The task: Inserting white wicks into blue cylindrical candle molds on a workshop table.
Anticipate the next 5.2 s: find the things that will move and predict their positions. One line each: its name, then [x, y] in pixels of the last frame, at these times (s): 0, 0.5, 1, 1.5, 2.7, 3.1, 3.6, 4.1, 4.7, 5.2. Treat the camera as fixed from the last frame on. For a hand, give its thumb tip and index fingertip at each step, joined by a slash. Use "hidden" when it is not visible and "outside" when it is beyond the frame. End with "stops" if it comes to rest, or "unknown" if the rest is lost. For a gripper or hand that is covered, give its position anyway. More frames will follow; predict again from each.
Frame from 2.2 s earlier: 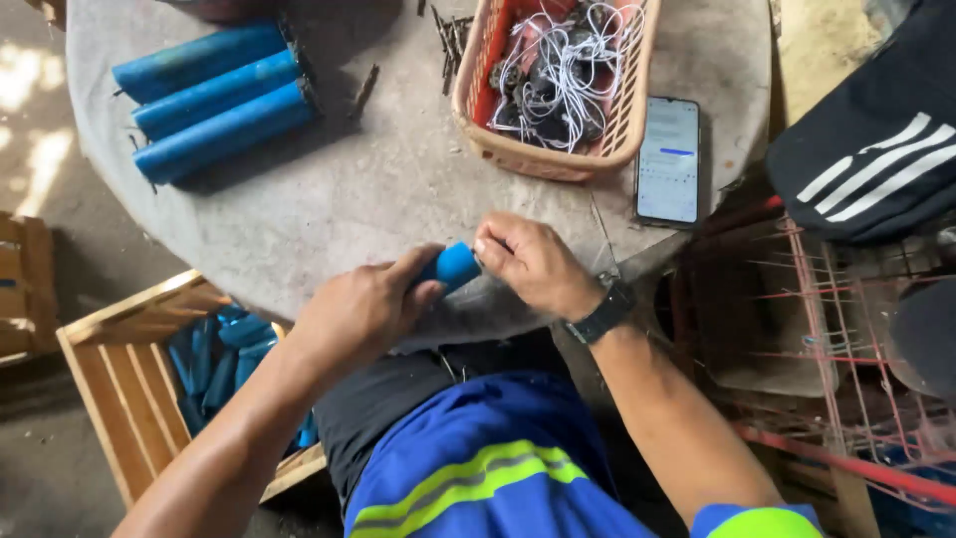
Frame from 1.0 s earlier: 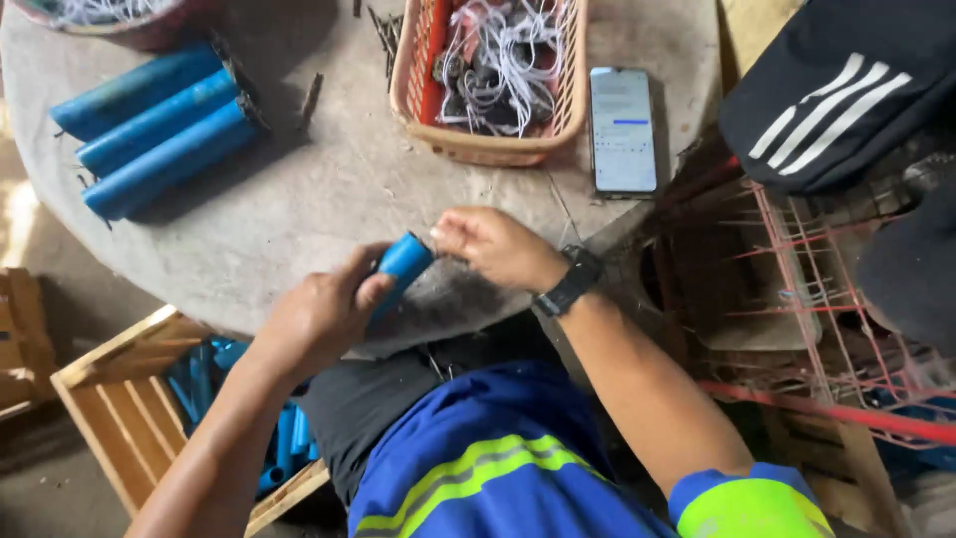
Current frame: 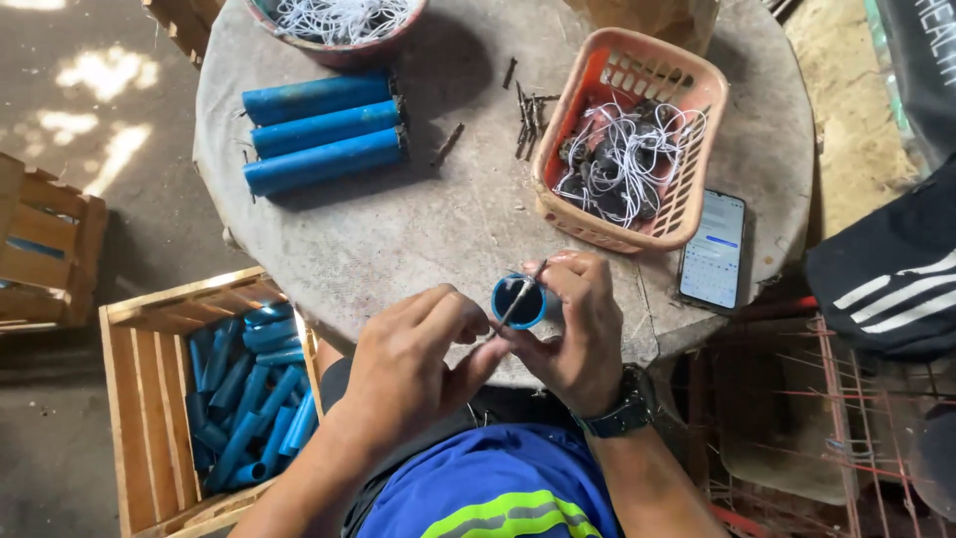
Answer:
blue cylindrical candle mold with wick: [518, 303] [559, 318] [545, 326] [546, 326] [566, 332] [568, 336] [578, 334] [581, 346] [576, 333] [538, 320]
left hand: [508, 344]/[481, 335] [470, 274]/[461, 278] [474, 280]/[463, 288] [479, 275]/[465, 289] [495, 305]/[477, 302] [501, 286]/[496, 302] [513, 301]/[496, 306] [521, 305]/[501, 308] [501, 298]/[498, 282] [509, 319]/[495, 287]
right hand: [488, 327]/[540, 277] [496, 313]/[483, 256] [502, 329]/[485, 275] [507, 330]/[498, 280] [516, 336]/[501, 281] [526, 336]/[510, 279] [538, 345]/[513, 284] [532, 344]/[516, 283] [537, 347]/[562, 254] [561, 295]/[540, 231]

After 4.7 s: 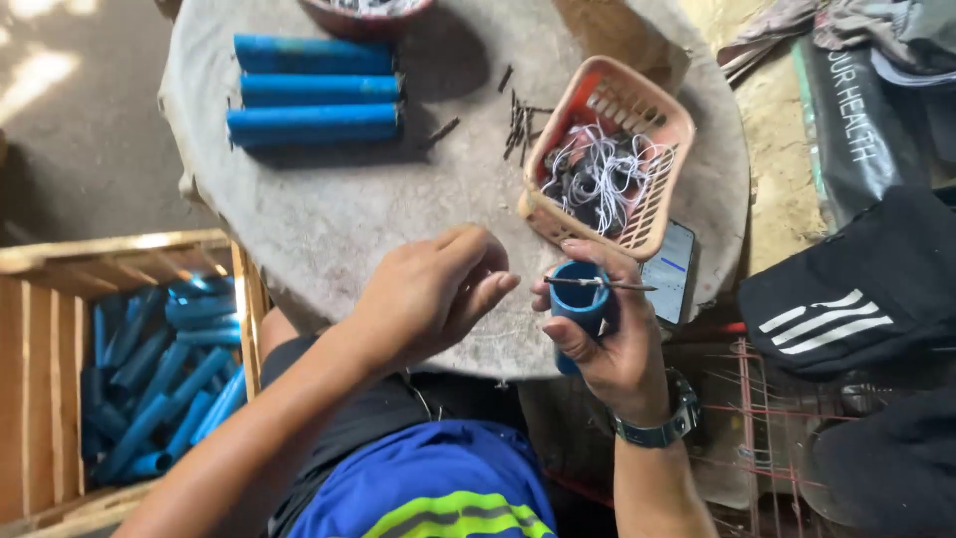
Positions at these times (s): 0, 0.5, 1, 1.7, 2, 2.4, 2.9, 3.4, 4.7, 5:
blue cylindrical candle mold with wick: [577, 318] [537, 306] [414, 296] [450, 305] [504, 292] [550, 295] [543, 305] [538, 308] stops
left hand: [508, 280]/[503, 265] [513, 300]/[498, 270] [399, 335]/[401, 272] [417, 354]/[416, 297] [472, 324]/[480, 274] [529, 304]/[513, 314] [528, 329]/[504, 353] [524, 338]/[502, 359] [508, 344]/[490, 357] [515, 343]/[495, 357]
right hand: [541, 328]/[569, 245] [565, 282]/[545, 224] [537, 292]/[527, 283] [545, 316]/[548, 253] [526, 311]/[543, 259] [546, 330]/[566, 281] [526, 348]/[563, 308] [516, 352]/[558, 310] [512, 343]/[543, 303] [512, 345]/[546, 298]

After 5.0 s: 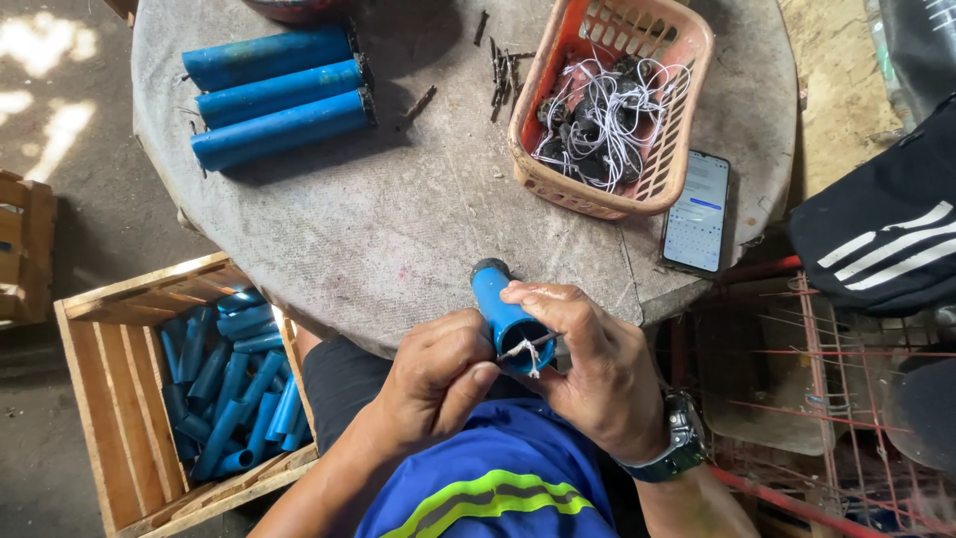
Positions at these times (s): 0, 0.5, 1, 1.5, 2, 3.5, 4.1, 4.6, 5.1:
blue cylindrical candle mold with wick: [509, 315] [503, 322] [486, 327] [485, 331] [485, 337] [605, 281] [559, 307] [484, 303] [553, 298]
left hand: [490, 366]/[478, 377] [479, 370]/[472, 383] [474, 373]/[449, 396] [477, 389]/[451, 412] [473, 381]/[444, 403] [408, 347]/[397, 321] [489, 355]/[479, 298] [465, 338]/[446, 252] [164, 334]/[353, 273]
right hand: [494, 363]/[522, 306] [495, 378]/[514, 306] [467, 387]/[511, 280] [472, 394]/[467, 321] [463, 379]/[470, 327] [662, 283]/[666, 240] [636, 282]/[586, 269] [469, 330]/[469, 261] [526, 324]/[543, 281]

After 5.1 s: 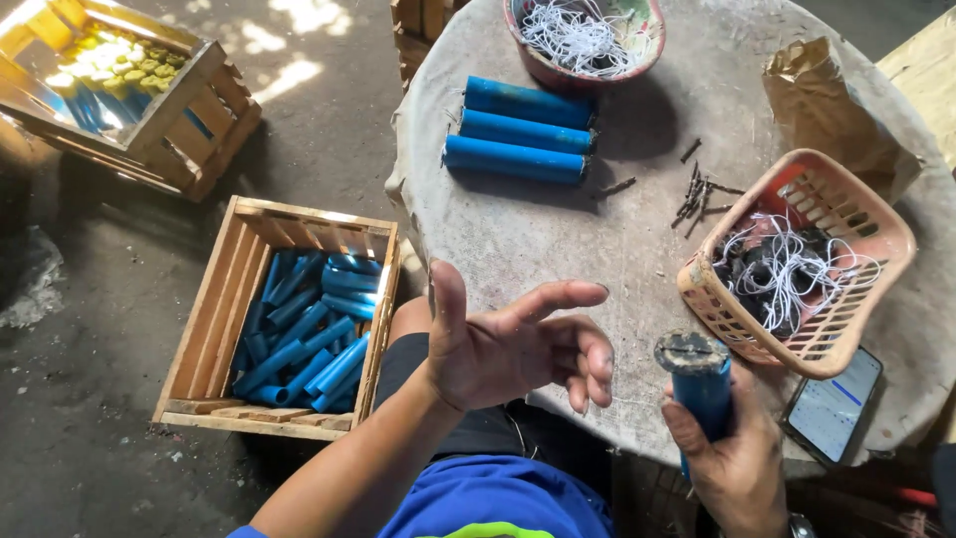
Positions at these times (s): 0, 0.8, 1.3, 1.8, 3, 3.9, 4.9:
blue cylindrical candle mold with wick: [701, 396] [665, 436] [684, 458] [684, 470] [675, 437] [674, 424] [679, 405]
left hand: [432, 268]/[600, 294] [660, 407]/[653, 339] [664, 483]/[666, 395] [670, 476]/[680, 422] [637, 413]/[682, 371] [649, 398]/[634, 371] [661, 375]/[634, 357]
right hand: [670, 406]/[691, 377] [655, 442]/[646, 401] [634, 480]/[654, 416] [642, 500]/[639, 429] [634, 452]/[684, 369] [650, 437]/[682, 360] [650, 405]/[695, 345]

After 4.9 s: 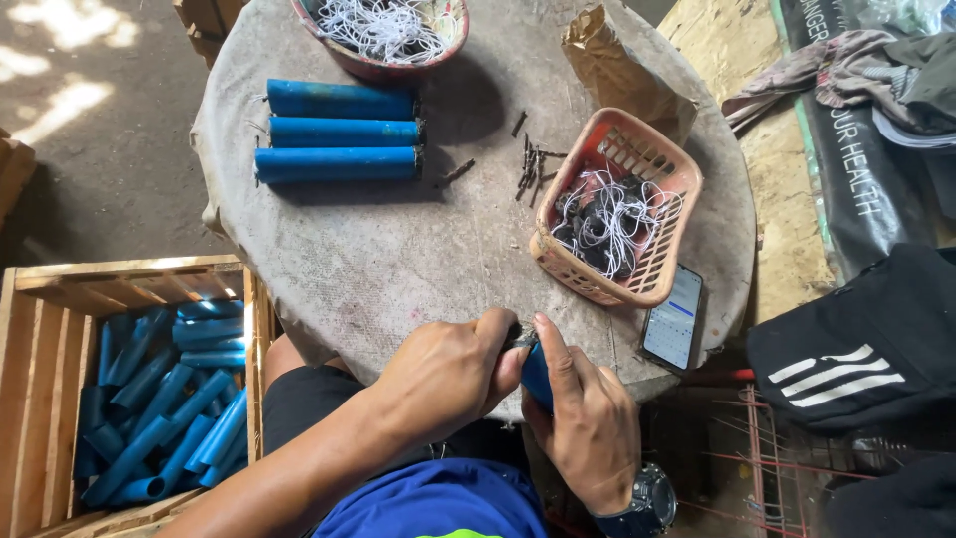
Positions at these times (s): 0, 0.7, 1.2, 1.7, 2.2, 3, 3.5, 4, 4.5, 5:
blue cylindrical candle mold with wick: [541, 377] [539, 369] [540, 376] [535, 368] [547, 374] [549, 392] [521, 398] [478, 408] [484, 334] [527, 309]
left hand: [520, 354]/[494, 342] [510, 373]/[515, 325] [513, 395]/[507, 339] [514, 391]/[521, 322] [548, 412]/[542, 339] [476, 401]/[485, 338] [462, 409]/[467, 346] [382, 378]/[394, 344] [425, 411]/[451, 376] [436, 402]/[407, 313]
right hand: [518, 384]/[540, 318] [505, 387]/[529, 319] [502, 398]/[526, 327] [502, 397]/[524, 329] [508, 410]/[529, 326] [454, 415]/[493, 346] [434, 421]/[468, 347] [516, 311]/[434, 320] [541, 267]/[512, 238] [598, 277]/[585, 276]

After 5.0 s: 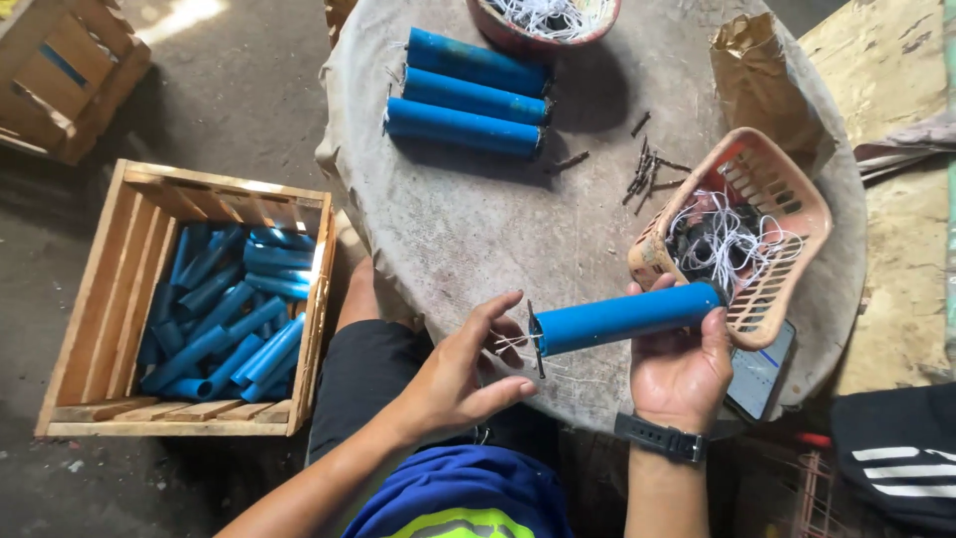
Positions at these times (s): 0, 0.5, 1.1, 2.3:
blue cylindrical candle mold with wick: [627, 317] [607, 340] [348, 315] [466, 207]
left hand: [527, 389]/[514, 293] [522, 375]/[521, 314] [330, 309]/[367, 289] [466, 191]/[458, 189]
right hand: [722, 304]/[699, 298] [695, 357]/[679, 320] [420, 389]/[425, 327] [498, 276]/[529, 206]

